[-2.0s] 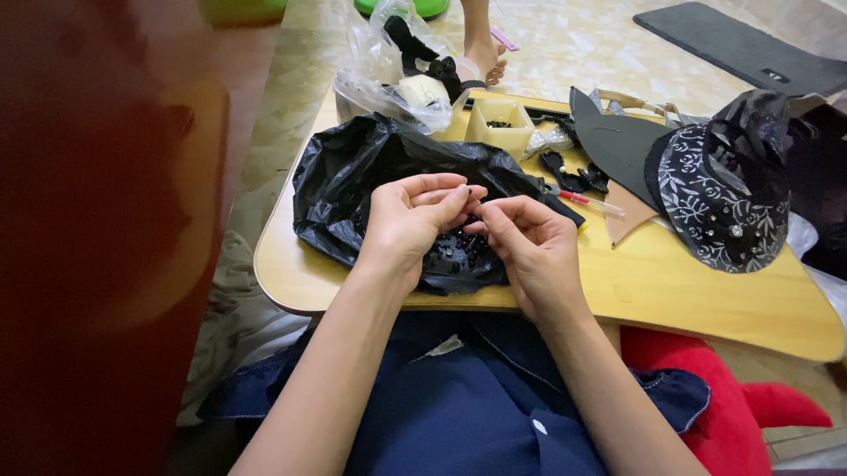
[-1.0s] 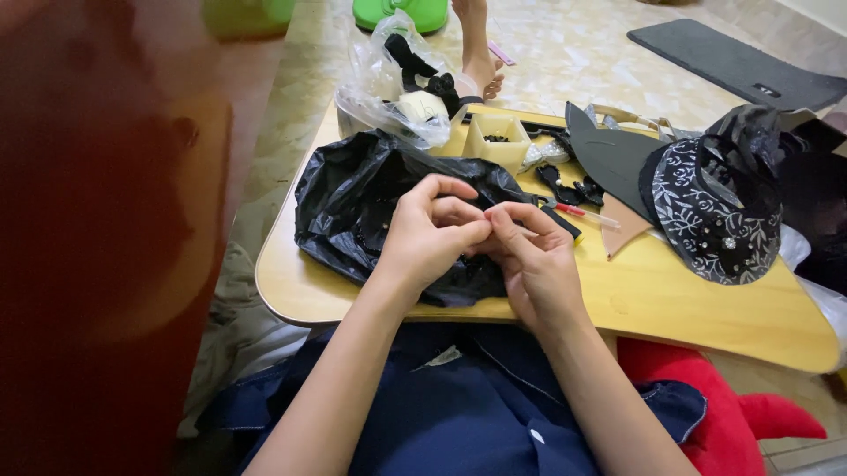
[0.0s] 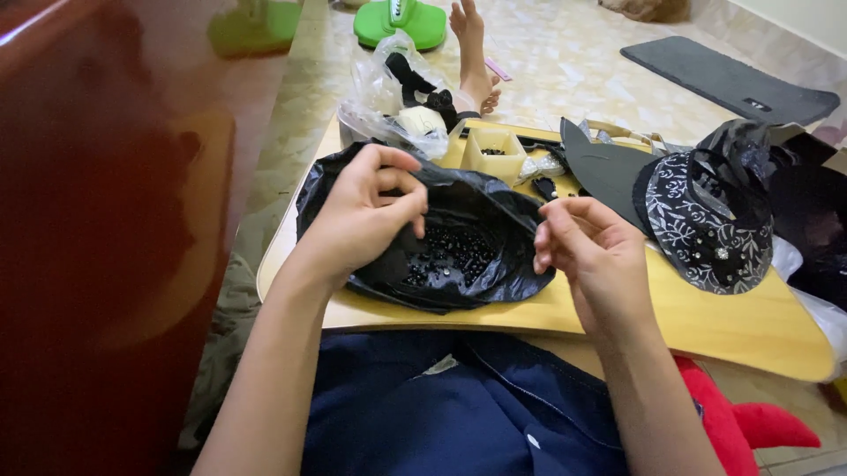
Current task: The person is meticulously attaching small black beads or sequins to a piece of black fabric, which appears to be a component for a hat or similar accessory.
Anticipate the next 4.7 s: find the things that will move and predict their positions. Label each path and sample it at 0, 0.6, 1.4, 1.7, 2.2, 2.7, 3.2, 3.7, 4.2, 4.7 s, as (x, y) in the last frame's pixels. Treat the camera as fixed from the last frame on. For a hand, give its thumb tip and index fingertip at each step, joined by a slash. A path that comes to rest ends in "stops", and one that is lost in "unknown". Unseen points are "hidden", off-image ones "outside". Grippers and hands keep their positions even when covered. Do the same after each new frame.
black beaded fabric flower: hidden (419, 285) (462, 242) (480, 223) (452, 202) (476, 212) (476, 220) (462, 201) (482, 208) (491, 209)
sewing needle with thread: (544, 206) (457, 229) (492, 209) (492, 213) (494, 221) (495, 228) (491, 241) (487, 247) (485, 234) (490, 237)
left hand: (420, 200)/(413, 165) (447, 231)/(450, 205) (507, 248)/(494, 195) (454, 163)/(472, 250) (449, 207)/(458, 217) (469, 220)/(477, 227) (466, 235)/(470, 255) (442, 214)/(438, 230) (466, 216)/(471, 214) (474, 226)/(487, 219)
right hand: (555, 205)/(546, 207) (458, 232)/(464, 264) (498, 209)/(488, 219) (483, 233)/(471, 237) (492, 262)/(482, 271) (503, 237)/(500, 230) (503, 252)/(501, 252) (497, 255)/(493, 260) (493, 247)/(489, 242) (507, 249)/(495, 254)

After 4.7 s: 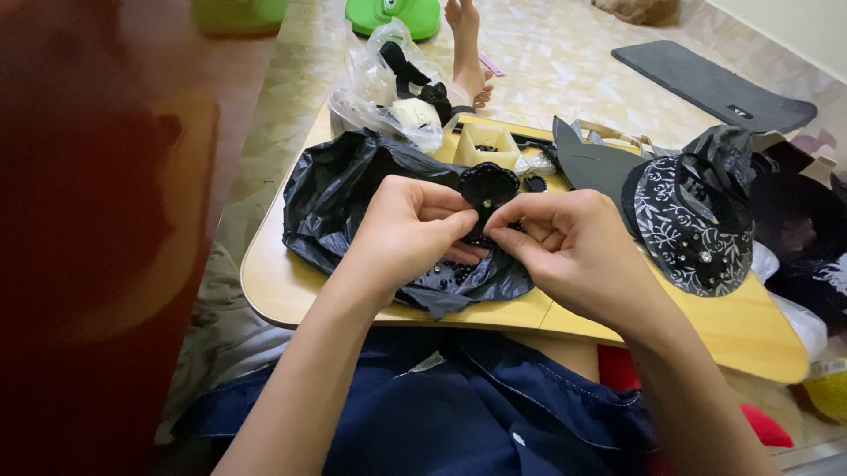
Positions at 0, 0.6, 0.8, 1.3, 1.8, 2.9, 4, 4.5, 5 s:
black beaded fabric flower: (487, 201) (483, 196) (488, 195) (483, 194) (481, 193) (479, 199) (495, 200) (398, 187) (412, 215)
sewing needle with thread: (486, 229) hidden hidden hidden hidden (491, 238) hidden (538, 218) (556, 184)
left hand: (470, 218)/(481, 211) (466, 212)/(473, 213) (475, 218)/(475, 211) (470, 225)/(472, 212) (470, 232)/(479, 216) (463, 228)/(470, 220) (477, 241)/(480, 215) (378, 216)/(379, 195) (383, 232)/(388, 218)
right hand: (503, 241)/(491, 246) (501, 239)/(486, 239) (503, 236)/(487, 238) (503, 234)/(489, 240) (512, 229)/(499, 227) (507, 250)/(502, 251) (514, 239)/(502, 236) (549, 225)/(541, 234) (580, 198)/(572, 190)

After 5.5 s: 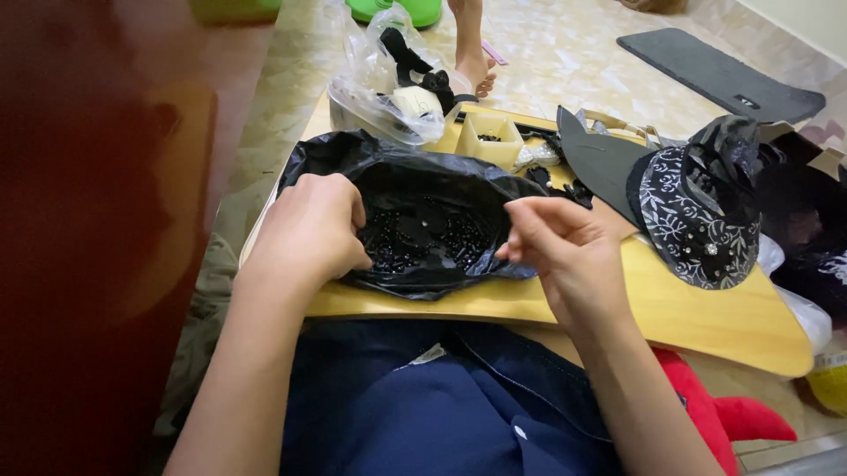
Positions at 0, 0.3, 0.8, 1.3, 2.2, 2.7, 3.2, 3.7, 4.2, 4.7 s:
black beaded fabric flower: (425, 222) (425, 222) (425, 222) (425, 222) hidden hidden hidden hidden (429, 190) (443, 193)
sewing needle with thread: (502, 200) (458, 222) (458, 222) (461, 220) (471, 196) (469, 190) (487, 192) (505, 193) (520, 194) (481, 187)
left hand: (352, 254)/(358, 230) (363, 246)/(365, 243) (380, 240)/(377, 242) (375, 246)/(380, 238) (446, 172)/(433, 165) (448, 175)/(436, 166) (478, 194)/(454, 169) (408, 206)/(429, 166) (442, 172)/(453, 131) (469, 195)/(484, 140)
right hand: (512, 207)/(511, 202) (467, 239)/(465, 230) (471, 242)/(466, 231) (473, 239)/(467, 231) (484, 202)/(476, 197) (483, 204)/(473, 200) (483, 194)/(492, 180) (625, 149)/(604, 157) (526, 201)/(525, 192) (487, 196)/(483, 208)

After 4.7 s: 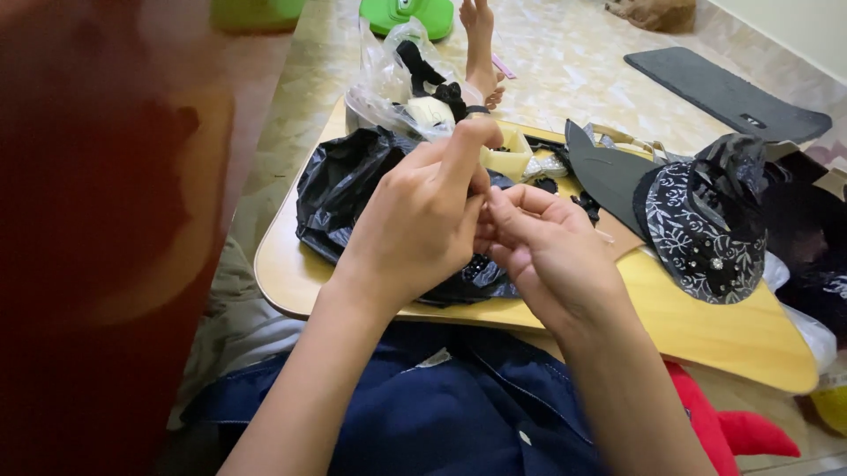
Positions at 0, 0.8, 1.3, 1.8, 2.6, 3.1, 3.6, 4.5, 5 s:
black beaded fabric flower: (455, 194) (476, 199) (490, 231) (486, 190) (500, 176) (509, 174) (508, 174) (511, 211) (502, 194)
left hand: (481, 196)/(497, 143) (482, 206)/(494, 194) (479, 216)/(484, 200) (453, 172)/(481, 176) (471, 179)/(488, 179) (478, 177)/(493, 175) (479, 180)/(491, 180) (492, 219)/(494, 203) (490, 211)/(494, 215)
right hand: (496, 198)/(492, 209) (547, 164)/(533, 179) (518, 180)/(512, 192) (495, 206)/(487, 193) (509, 204)/(496, 187) (517, 206)/(501, 190) (524, 203)/(499, 186) (537, 227)/(520, 214) (535, 233)/(518, 222)

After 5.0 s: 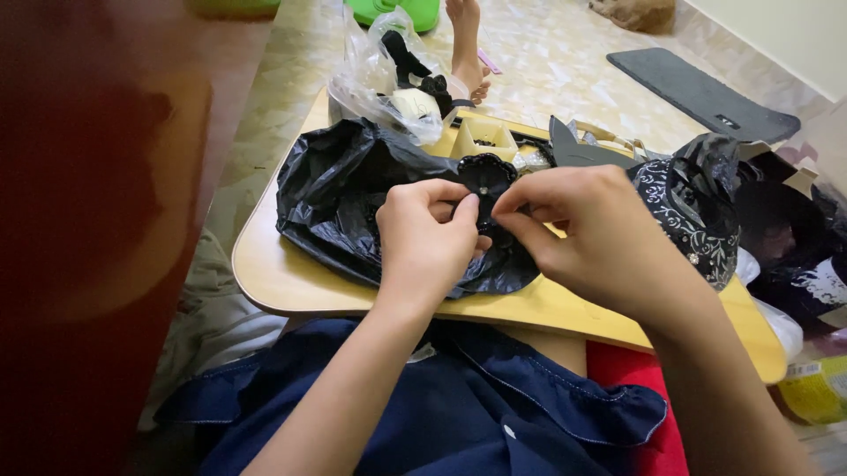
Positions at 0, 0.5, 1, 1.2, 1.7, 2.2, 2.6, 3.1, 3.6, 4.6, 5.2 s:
black beaded fabric flower: (484, 190) (482, 178) (488, 190) (488, 191) (504, 180) (489, 176) (503, 178) (508, 173) (506, 181) (429, 172) (447, 148)
sewing needle with thread: hidden hidden hidden hidden hidden (521, 148) (514, 180) (529, 172) (523, 181) (607, 178) (483, 176)
left hand: (471, 208)/(475, 212) (470, 197)/(479, 198) (468, 207)/(478, 204) (469, 209)/(479, 212) (497, 221)/(489, 193) (492, 219)/(497, 192) (498, 194)/(500, 188) (511, 210)/(506, 224) (509, 220)/(508, 234) (415, 204)/(417, 218) (452, 172)/(458, 185)
right hand: (517, 230)/(501, 219) (521, 213)/(507, 217) (521, 224)/(498, 232) (521, 225)/(499, 232) (528, 216)/(507, 220) (538, 169)/(527, 151) (528, 186)/(527, 202) (536, 183)/(537, 205) (533, 190)/(535, 213) (618, 189)/(613, 185) (501, 194)/(480, 196)

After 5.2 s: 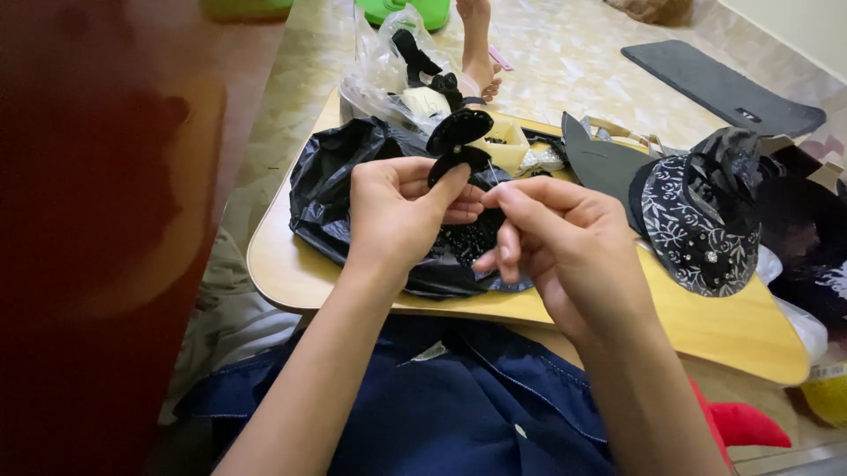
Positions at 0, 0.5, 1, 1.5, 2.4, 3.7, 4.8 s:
black beaded fabric flower: (458, 148) (472, 151) (472, 150) (473, 154) (471, 152) (480, 151) (481, 150)
sewing needle with thread: (494, 176) (503, 190) (506, 193) (509, 192) (515, 198) (510, 194) (504, 186)
left hand: (463, 172)/(470, 185) (484, 179)/(488, 187) (487, 179)/(494, 189) (487, 180)/(494, 187) (487, 181)/(494, 188) (490, 180)/(496, 188) (487, 179)/(488, 184)
right hand: (512, 193)/(491, 195) (516, 190)/(513, 203) (520, 190)/(517, 205) (526, 189)/(520, 201) (537, 187)/(527, 197) (527, 186)/(525, 199) (514, 188)/(508, 201)

